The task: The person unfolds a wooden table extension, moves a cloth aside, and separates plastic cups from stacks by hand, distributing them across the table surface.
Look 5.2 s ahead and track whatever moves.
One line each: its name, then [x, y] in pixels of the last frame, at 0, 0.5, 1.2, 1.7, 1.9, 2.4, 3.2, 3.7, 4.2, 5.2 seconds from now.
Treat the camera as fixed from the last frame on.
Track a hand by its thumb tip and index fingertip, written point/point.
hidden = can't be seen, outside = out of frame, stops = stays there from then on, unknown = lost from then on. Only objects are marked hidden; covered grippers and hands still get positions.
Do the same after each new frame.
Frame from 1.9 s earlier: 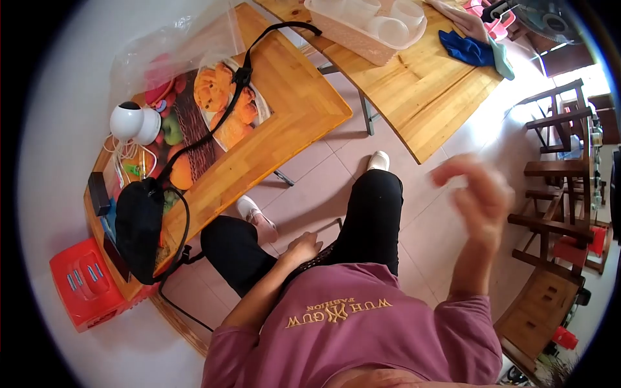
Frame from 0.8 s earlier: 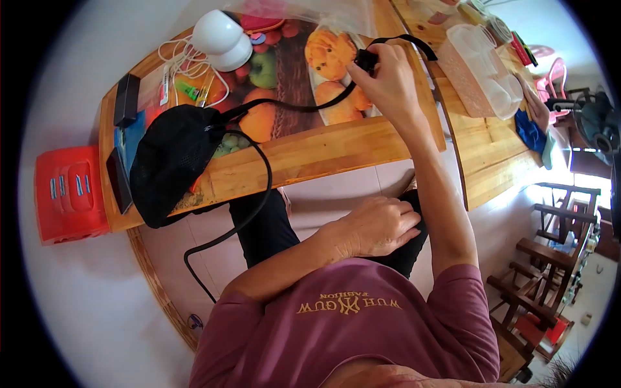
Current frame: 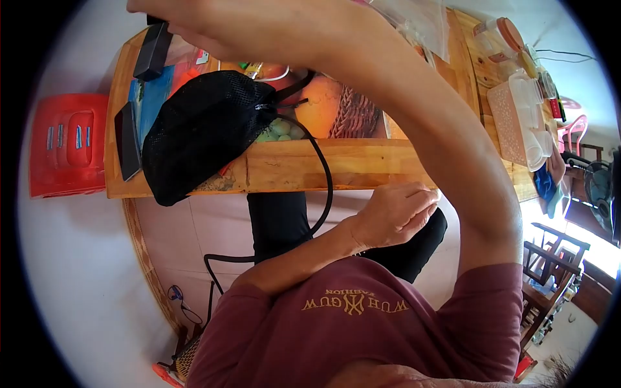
black bag strap with buckle: [157, 17] [238, 23] stops
large light wooden table: [505, 131] [505, 131] [505, 131] [505, 131] [505, 131] [511, 144] [517, 148] [519, 152] [522, 155] [519, 186]
left hand: [428, 209]/[434, 200] [441, 215]/[444, 210] [422, 230]/[420, 227] [442, 252]/[438, 248] [444, 256]/[438, 254] [433, 249]/[427, 245] [446, 245]/[441, 242] [460, 232]/[455, 227] [478, 213]/[472, 206] [469, 214]/[463, 209]
right hand: [182, 29]/[154, 2] [433, 98]/[433, 80] [486, 254]/[481, 248] [457, 254]/[460, 247] [479, 249]/[475, 240] [512, 231]/[504, 215] [509, 228]/[501, 216] [504, 229]/[497, 218] [504, 229]/[497, 220] [491, 247]/[486, 238]

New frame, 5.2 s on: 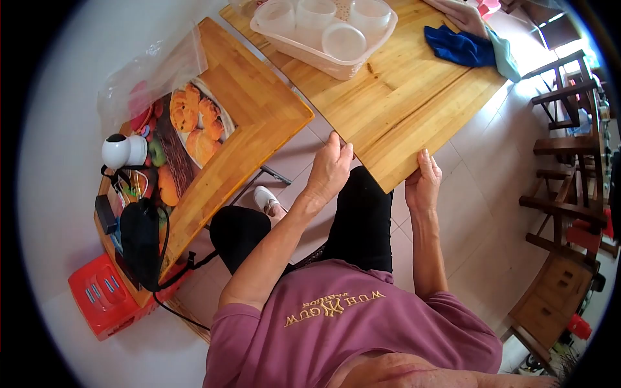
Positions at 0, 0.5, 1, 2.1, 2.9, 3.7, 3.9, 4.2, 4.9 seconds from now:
large light wooden table: [398, 58] [403, 67] [404, 68] [401, 70] [407, 101] [417, 116] [417, 114] [412, 114] [401, 120]
left hand: [348, 144]/[348, 142] [335, 148]/[342, 146] [332, 161]/[343, 162] [315, 133]/[320, 126] [306, 154]/[316, 148] [286, 171]/[299, 163] [284, 171]/[298, 163] [285, 170]/[299, 163] [278, 170]/[289, 162]
right hand: [424, 150]/[412, 145] [421, 161]/[409, 152] [461, 153]/[440, 150] [477, 133]/[468, 129] [474, 178]/[466, 174] [456, 221]/[448, 218] [466, 221]/[451, 219] [531, 231]/[524, 223] [530, 189]/[520, 194]

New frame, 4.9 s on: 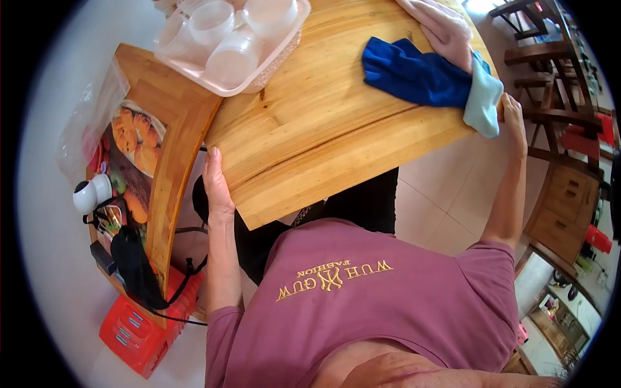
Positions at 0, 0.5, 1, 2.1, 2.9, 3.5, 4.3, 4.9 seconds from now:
large light wooden table: [325, 53] [346, 67] [347, 74] [351, 40] stops
left hand: [212, 149]/[225, 138] [213, 146]/[230, 134] [224, 156]/[229, 149] [246, 167]/[243, 147] [310, 155]/[309, 141] [311, 153]/[313, 145] [302, 145]/[306, 141] [300, 139]/[304, 136]
right hand: [505, 91]/[495, 99] [510, 129]/[500, 136] [523, 129]/[522, 123] unknown

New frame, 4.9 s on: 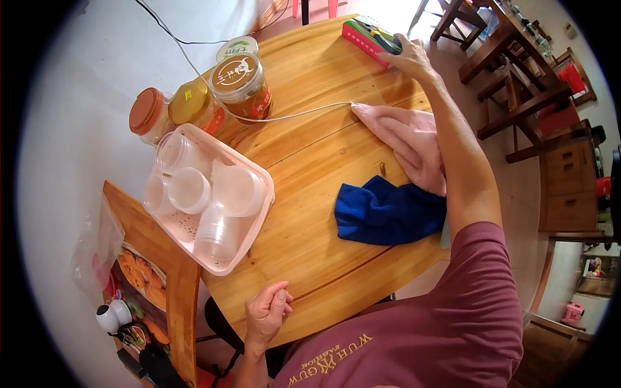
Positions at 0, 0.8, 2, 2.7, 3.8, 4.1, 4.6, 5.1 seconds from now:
dark blue cloth: [388, 212] [388, 212] [388, 212] [388, 212] [420, 103] [412, 102] [405, 103] [405, 103]
pink cloth: [409, 143] [413, 144] [440, 171] [436, 167] [436, 185] stops
light blue cloth: [445, 233] [445, 233] [444, 249] [445, 242] stops
left hand: [283, 292]/[287, 285] [283, 294]/[288, 286] [281, 295]/[287, 287] [280, 297]/[286, 288] [281, 293]/[286, 285] [280, 293]/[286, 285] [279, 295]/[284, 286] [195, 287]/[198, 269]
right hand: [376, 54]/[394, 34] [436, 153]/[434, 132] [429, 214]/[445, 174] [427, 205]/[433, 184] [436, 99]/[435, 85] [426, 124]/[423, 105] [362, 149]/[359, 121] [273, 209]/[283, 208]

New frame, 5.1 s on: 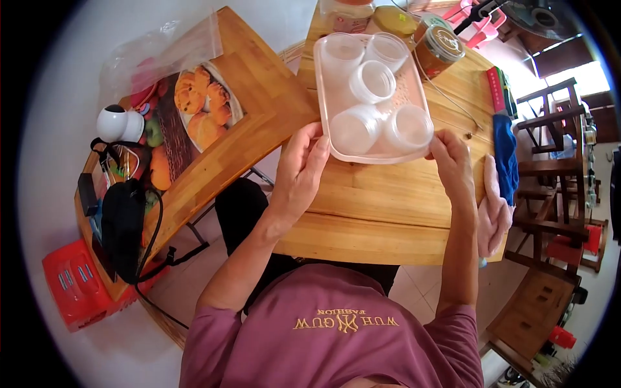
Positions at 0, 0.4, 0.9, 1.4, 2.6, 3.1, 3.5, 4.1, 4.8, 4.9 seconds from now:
small wooden table with fruit picture: [184, 141] [184, 141] [184, 141] [184, 141] [176, 144] [175, 151] [176, 154] [177, 158] stops
pink basket of plastic cups: [374, 97] [377, 128] [336, 107] [246, 89] [227, 97] stops
left hand: [326, 139]/[331, 128] [334, 137]/[335, 129] [245, 121]/[258, 96] [188, 117]/[195, 101] [168, 216]/[183, 200] [171, 218]/[178, 207] [171, 221]/[179, 210] stops
right hand: [429, 137]/[425, 143] [425, 184]/[424, 190] [400, 207]/[394, 192] [365, 204]/[361, 197] [313, 105]/[312, 106] [309, 109]/[309, 120] [312, 116]/[311, 117] [311, 124]/[309, 124] [303, 112]/[302, 119] [302, 110]/[301, 118]

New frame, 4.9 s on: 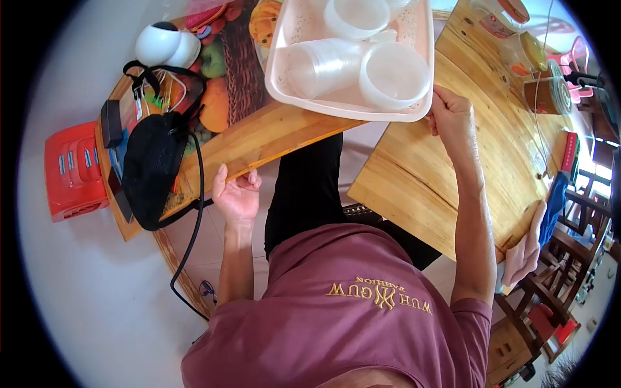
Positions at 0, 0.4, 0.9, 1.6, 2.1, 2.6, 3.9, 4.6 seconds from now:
stack of clear plastic cups: [394, 76] [394, 76] [394, 76] [394, 76] [393, 68] [494, 167] [471, 183] [483, 183]
left hand: [219, 165]/[235, 152] [220, 164]/[238, 149] [231, 161]/[259, 143] [324, 191]/[342, 156] [358, 71]/[358, 49] [479, 226]/[506, 96] [499, 191]/[487, 164] [521, 200]/[508, 169]
right hand: [430, 90]/[422, 96] [429, 84]/[419, 84] [433, 87]/[429, 82] [454, 94]/[444, 83] [428, 53]/[431, 45] [541, 145]/[524, 133] [505, 169]/[502, 169] [508, 172]/[506, 174]

